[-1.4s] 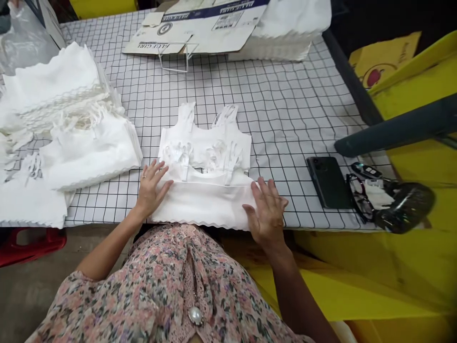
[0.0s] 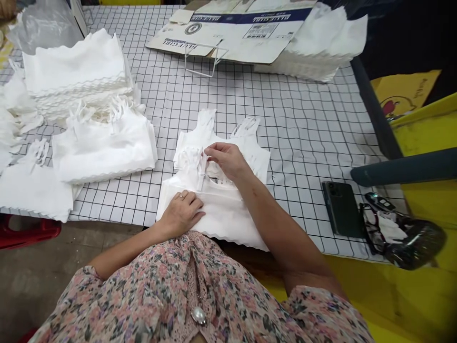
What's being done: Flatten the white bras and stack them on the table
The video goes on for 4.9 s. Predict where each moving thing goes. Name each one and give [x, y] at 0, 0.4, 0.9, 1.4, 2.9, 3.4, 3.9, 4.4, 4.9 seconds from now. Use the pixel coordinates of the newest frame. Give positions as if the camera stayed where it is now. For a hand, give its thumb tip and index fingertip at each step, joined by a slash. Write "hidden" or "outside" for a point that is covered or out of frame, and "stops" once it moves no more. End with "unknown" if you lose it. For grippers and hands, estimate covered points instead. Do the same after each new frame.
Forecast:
white bra: [223, 144] [223, 144] [221, 147] [220, 131] [266, 146] [234, 212] [220, 208] stops
white bra: hidden hidden hidden hidden [231, 124] [231, 124] [231, 124] [231, 124] [220, 123]
thin stack of white bras: [223, 148] [223, 148] [221, 151] [218, 136] [231, 128] stops
left hand: [203, 212]/[199, 209] [184, 164]/[186, 158] [187, 147]/[180, 145] [190, 121]/[185, 115] [186, 125]/[182, 107] [170, 198]/[170, 183] [190, 216]/[196, 192] [180, 118]/[181, 111] [180, 116]/[179, 112]
right hand: [200, 151]/[204, 156] [259, 139]/[258, 141] [248, 163]/[253, 161] [246, 138]/[251, 136] [322, 142]/[325, 148] [282, 217]/[287, 217] [237, 223]/[244, 200] [262, 133]/[260, 136] [254, 129]/[253, 130]

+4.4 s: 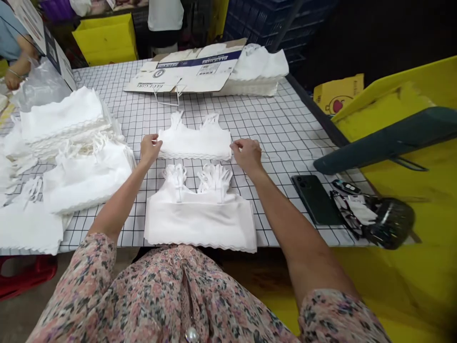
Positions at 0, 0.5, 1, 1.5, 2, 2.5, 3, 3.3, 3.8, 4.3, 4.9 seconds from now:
white bra: [195, 143] [192, 142] [194, 142] [194, 139] [203, 119] [213, 206] [204, 220] [203, 216] [203, 220] stops
left hand: [160, 142]/[160, 137] [161, 140]/[159, 137] [166, 135]/[161, 134] [165, 121]/[163, 124] [158, 88]/[156, 94] [159, 191]/[155, 189] [158, 212]/[152, 202] [187, 239]/[186, 208] [163, 141]/[163, 137] [164, 140]/[161, 137] [168, 144]/[162, 138]
right hand: [231, 145]/[230, 148] [225, 142]/[224, 143] [219, 142]/[225, 139] [202, 143]/[209, 135] [233, 128]/[228, 123] [266, 212]/[249, 200] [244, 246]/[231, 225] [216, 242]/[217, 211] [230, 141]/[230, 143] [225, 136]/[220, 139] [233, 142]/[237, 140]

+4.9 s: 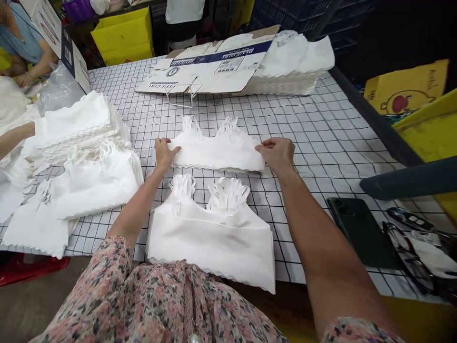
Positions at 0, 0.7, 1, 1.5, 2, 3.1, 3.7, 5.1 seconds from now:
white bra: [216, 152] [238, 169] [218, 239] [212, 246] [209, 247] [209, 247] [209, 247] hidden
white bra: hidden [210, 157] [210, 157] [210, 157] [210, 157] [213, 151] [238, 220] [197, 262]
left hand: [177, 149]/[171, 143] [172, 148]/[167, 137] [167, 219]/[165, 203] [167, 230]/[161, 209] [171, 202]/[170, 184] [177, 145]/[173, 146] [165, 189]/[159, 178] [68, 215]/[51, 212]
right hand: [252, 150]/[257, 148] [281, 154]/[287, 152] [260, 235]/[259, 222] [264, 247]/[278, 228] [257, 213]/[251, 196] [249, 147]/[253, 148] unknown

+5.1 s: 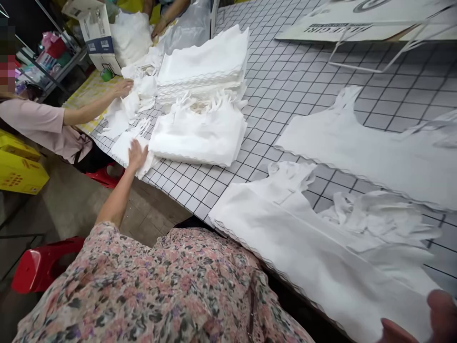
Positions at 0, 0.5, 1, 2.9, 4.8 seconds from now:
white bra: [371, 157] [371, 157] [371, 157] [371, 157] [339, 235]
left hand: [149, 145]/[138, 138] [119, 152]/[124, 149] [133, 154]/[138, 148] unknown

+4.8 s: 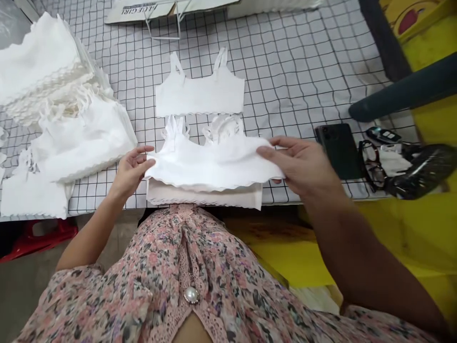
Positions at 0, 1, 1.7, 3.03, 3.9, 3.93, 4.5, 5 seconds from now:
white bra: [213, 164] [208, 178] [203, 180] [203, 180] [203, 180] [203, 180] [203, 180] hidden
white bra: [200, 95] [200, 95] [194, 94] [197, 88] [206, 44] [211, 39] [229, 115] [209, 175]
left hand: [152, 157]/[149, 145] [179, 186]/[174, 159] [158, 103]/[154, 96] [154, 68]/[150, 69] [165, 122]/[158, 107] [163, 122]/[157, 108] [136, 140]/[141, 131] [159, 180]/[160, 170]

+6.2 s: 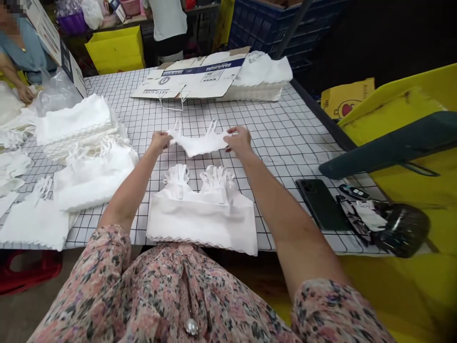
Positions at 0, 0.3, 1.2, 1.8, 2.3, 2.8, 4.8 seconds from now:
white bra: [200, 143] [215, 142] [207, 244] [199, 237] [204, 235] [202, 232] [202, 229]
thick stack of white bras: [203, 221] [203, 221] [203, 221] [207, 223] [208, 220] [204, 218] [223, 220]
left hand: [171, 140]/[169, 135] [158, 138]/[156, 127] [171, 210]/[170, 192] [162, 211]/[154, 214] [174, 208]/[167, 207] [166, 205]/[162, 207] [172, 208]/[170, 205]
right hand: [223, 142]/[224, 134] [253, 130]/[253, 126] [248, 220]/[252, 203] [237, 214]/[248, 213] [228, 210]/[240, 209] unknown

